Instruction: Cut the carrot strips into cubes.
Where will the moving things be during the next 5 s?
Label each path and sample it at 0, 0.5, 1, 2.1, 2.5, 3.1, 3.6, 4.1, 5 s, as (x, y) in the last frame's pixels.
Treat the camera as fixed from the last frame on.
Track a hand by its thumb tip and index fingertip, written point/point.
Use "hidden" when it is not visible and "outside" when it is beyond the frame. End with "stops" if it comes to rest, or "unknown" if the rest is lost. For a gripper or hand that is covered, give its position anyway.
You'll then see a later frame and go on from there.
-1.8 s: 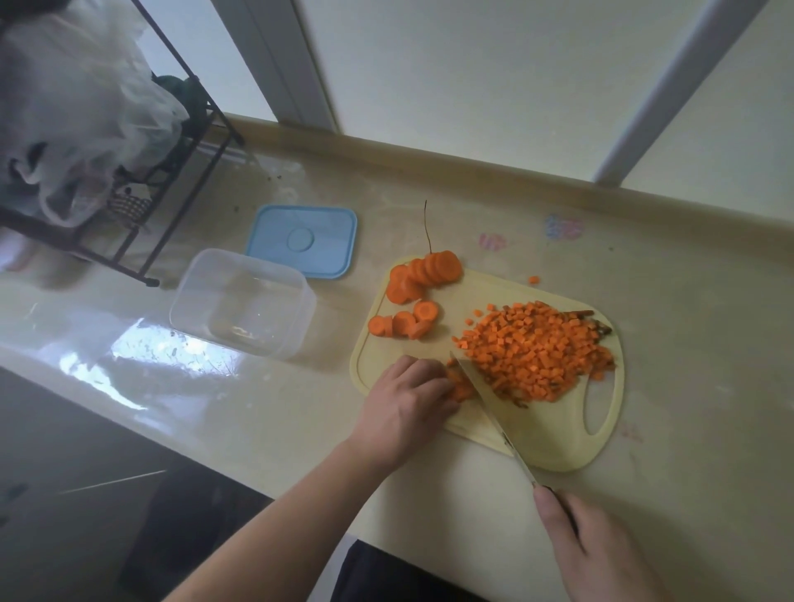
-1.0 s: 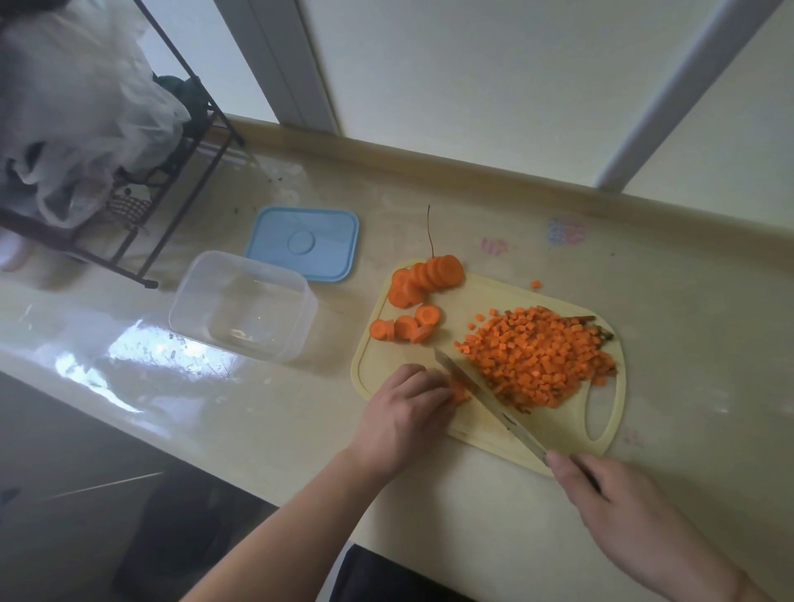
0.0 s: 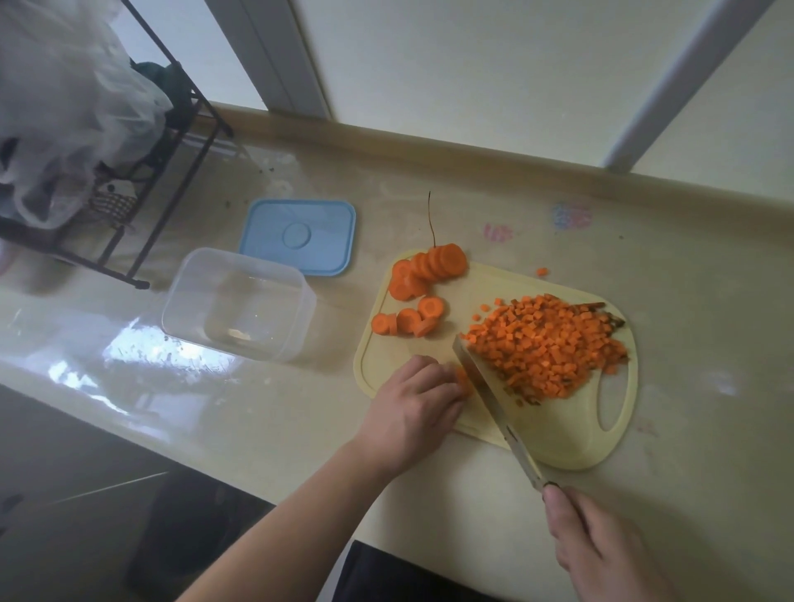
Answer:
cleaver with black handle: (512, 438) (511, 451) (497, 422) (511, 434) (490, 447) (503, 440) (493, 453) (555, 422) (602, 442)
left hand: (461, 392)/(460, 388) (459, 389)/(463, 388) (461, 391)/(463, 390) (450, 393)/(455, 392) (443, 396)/(445, 395) (438, 394)/(442, 392) (401, 368)/(405, 365) (389, 350)/(411, 343) (439, 317)/(438, 303)
right hand: (541, 488)/(559, 536) (533, 501)/(550, 520) (548, 486)/(515, 474) (563, 497)/(530, 482) (545, 516)/(529, 517) (548, 476)/(530, 501) (535, 503)/(528, 513) (598, 490)/(598, 459) (644, 515)/(648, 488)

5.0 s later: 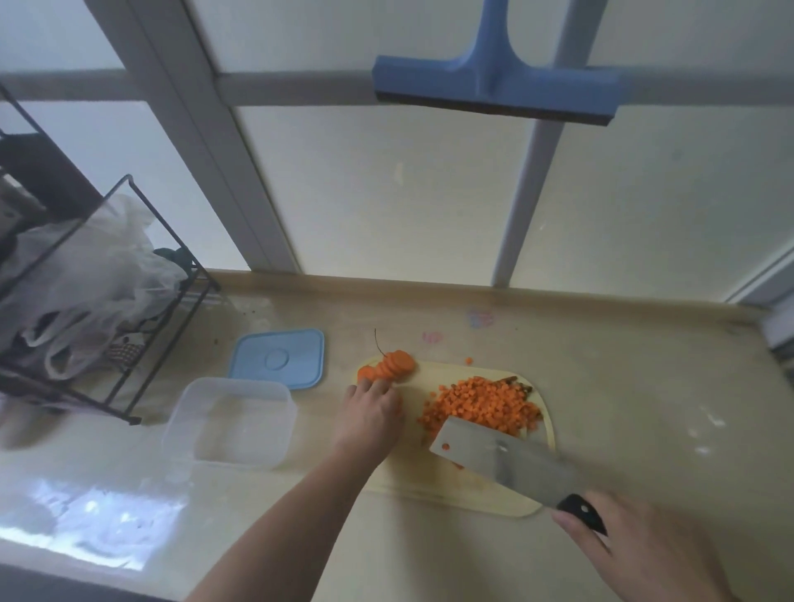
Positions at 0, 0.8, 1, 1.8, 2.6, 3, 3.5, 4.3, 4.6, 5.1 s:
cleaver with black handle: (522, 468) (472, 478) (464, 479) (465, 484) (459, 475) (461, 487) (452, 477) (441, 469) (452, 480) (438, 475)
thick round carrot slice: hidden (401, 470) (404, 468) (413, 463) (414, 468) (416, 467) (416, 461) stops
left hand: (398, 405)/(396, 396) (394, 472)/(390, 459) (411, 484)/(395, 467) (421, 476)/(420, 465) (416, 475)/(413, 472) (417, 476)/(415, 472) (415, 481)/(414, 470) (413, 476)/(415, 467) (410, 480)/(413, 470) (407, 482)/(414, 473)
right hand: (553, 507)/(564, 500) (509, 505)/(539, 550) (500, 500)/(530, 539) (518, 496)/(510, 522) (499, 481)/(512, 525) (509, 497)/(514, 527) (489, 478)/(511, 518) (481, 479)/(502, 514) (493, 491)/(519, 527) (480, 487)/(502, 520)

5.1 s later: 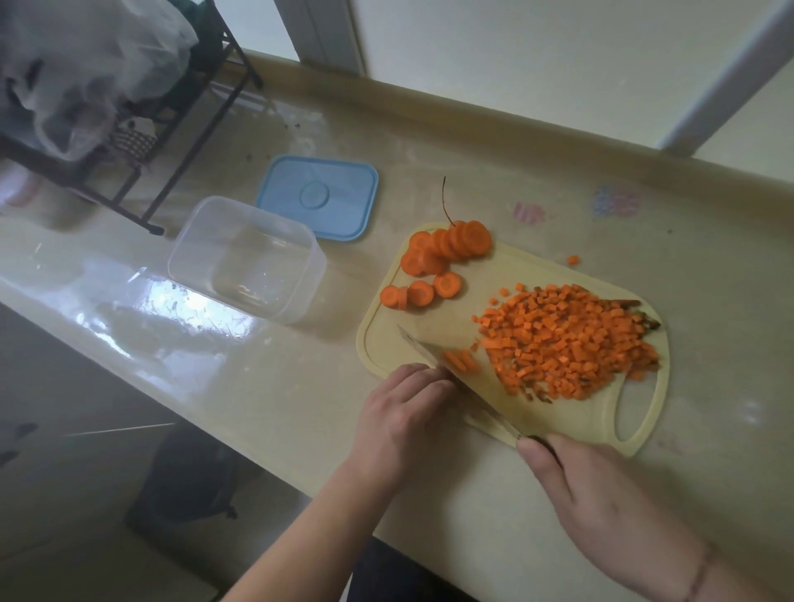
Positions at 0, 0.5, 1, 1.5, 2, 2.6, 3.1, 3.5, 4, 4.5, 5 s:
cleaver with black handle: (481, 402) (495, 414) (495, 418) (495, 418) (492, 408) (507, 448) (491, 434) (498, 437) (610, 463) (620, 453) (618, 450)
left hand: (439, 388)/(451, 381) (433, 380)/(442, 381) (435, 385)/(444, 382) (431, 389)/(447, 382) (434, 386)/(442, 384) (445, 395)/(445, 384) (444, 369)/(445, 365) (443, 369)/(444, 367) (445, 372)/(453, 367) (450, 385)/(449, 381) (446, 368)/(452, 362)
right hand: (538, 447)/(550, 481) (565, 463)/(566, 496) (559, 475)/(567, 500) (565, 476)/(558, 496) (551, 461)/(564, 492) (538, 488)/(588, 505) (522, 474)/(573, 500) (533, 478)/(579, 503) (676, 523)/(690, 536) (710, 518)/(704, 526) (700, 522)/(701, 531)

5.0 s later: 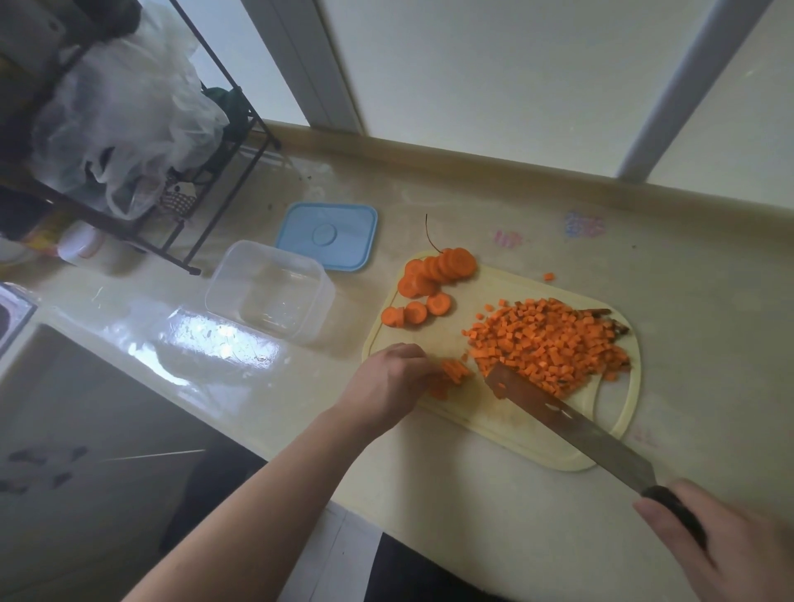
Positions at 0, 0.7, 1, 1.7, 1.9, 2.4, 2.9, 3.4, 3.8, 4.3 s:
left hand: (437, 375)/(445, 371) (427, 379)/(434, 363) (433, 372)/(436, 352) (435, 397)/(436, 381) (437, 398)/(438, 391) (445, 377)/(439, 364) (456, 382)/(456, 360) (454, 390)/(450, 367) (471, 363)/(463, 347) (438, 359)/(443, 352)
right hand: (653, 495)/(666, 510) (650, 499)/(664, 512) (649, 497)/(665, 524) (655, 501)/(662, 511) (649, 499)/(661, 516) (655, 502)/(666, 518) (656, 504)/(660, 514) (656, 498)/(655, 499) (673, 505)/(671, 506) (667, 496)/(663, 500)

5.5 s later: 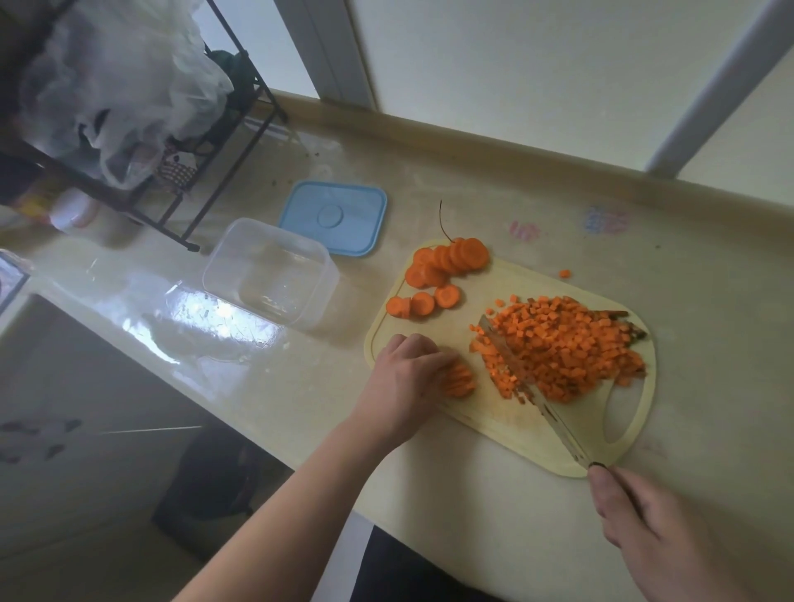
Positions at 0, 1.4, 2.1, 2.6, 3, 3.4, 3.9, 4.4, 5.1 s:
cleaver with black handle: (552, 417) (570, 416) (569, 417) (567, 419) (569, 419) (570, 420) (549, 421) (506, 412) (517, 423)
left hand: (442, 366)/(455, 358) (441, 361)/(444, 368) (450, 361)/(447, 366) (440, 371)/(450, 371) (447, 364)/(445, 368) (438, 365)/(442, 369) (469, 390)/(460, 365) (453, 380)/(449, 359) (470, 389)/(460, 373)
right hand: (605, 484)/(601, 505) (628, 491)/(615, 505) (621, 478)/(615, 503) (629, 496)/(617, 510) (632, 494)/(620, 509) (632, 494)/(618, 505) (598, 474)/(597, 509) (540, 454)/(562, 505) (556, 464)/(569, 514)

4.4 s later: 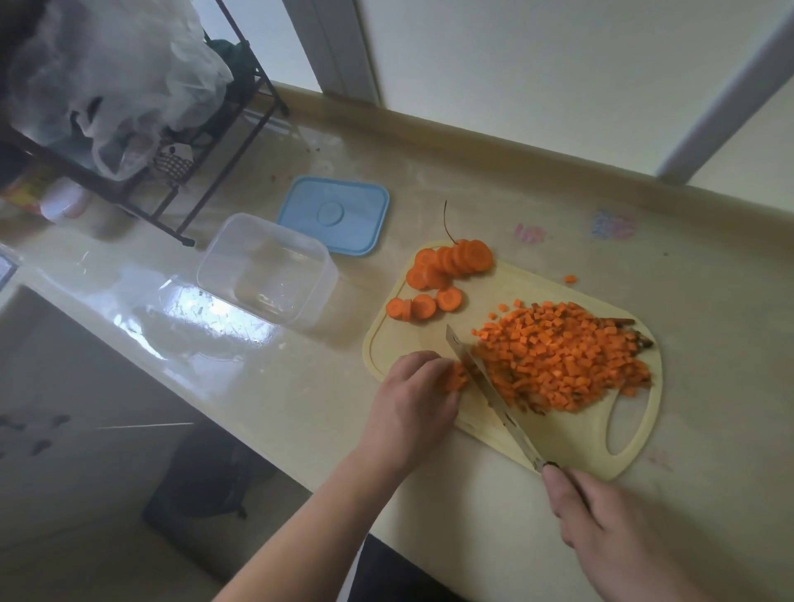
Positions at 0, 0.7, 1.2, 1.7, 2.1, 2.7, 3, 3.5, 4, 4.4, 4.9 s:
cleaver with black handle: (509, 421) (520, 432) (517, 431) (521, 430) (526, 441) (509, 407) (518, 419) (512, 433) (509, 427) (509, 435) (501, 416)
thick round carrot slice: (457, 377) (472, 386) (471, 386) (470, 387) (469, 385) (466, 379) (472, 381) (473, 379) (474, 378) (475, 376) hidden
left hand: (454, 385)/(450, 364) (471, 395)/(461, 378) (460, 393)/(460, 380) (472, 395)/(456, 384) (473, 390)/(468, 383) (471, 395)/(474, 384) (473, 396)/(473, 386) (470, 394)/(473, 389) (465, 394)/(465, 393) (466, 396)/(465, 392) (461, 400)/(465, 391)
right hand: (544, 467)/(565, 519) (560, 477)/(573, 529) (558, 478)/(571, 529) (564, 478)/(582, 533) (573, 503)/(568, 530) (562, 462)/(550, 492) (585, 478)/(569, 509) (577, 498)/(556, 509) (576, 487)/(555, 506) (579, 497)/(556, 503) (553, 459)/(557, 500)

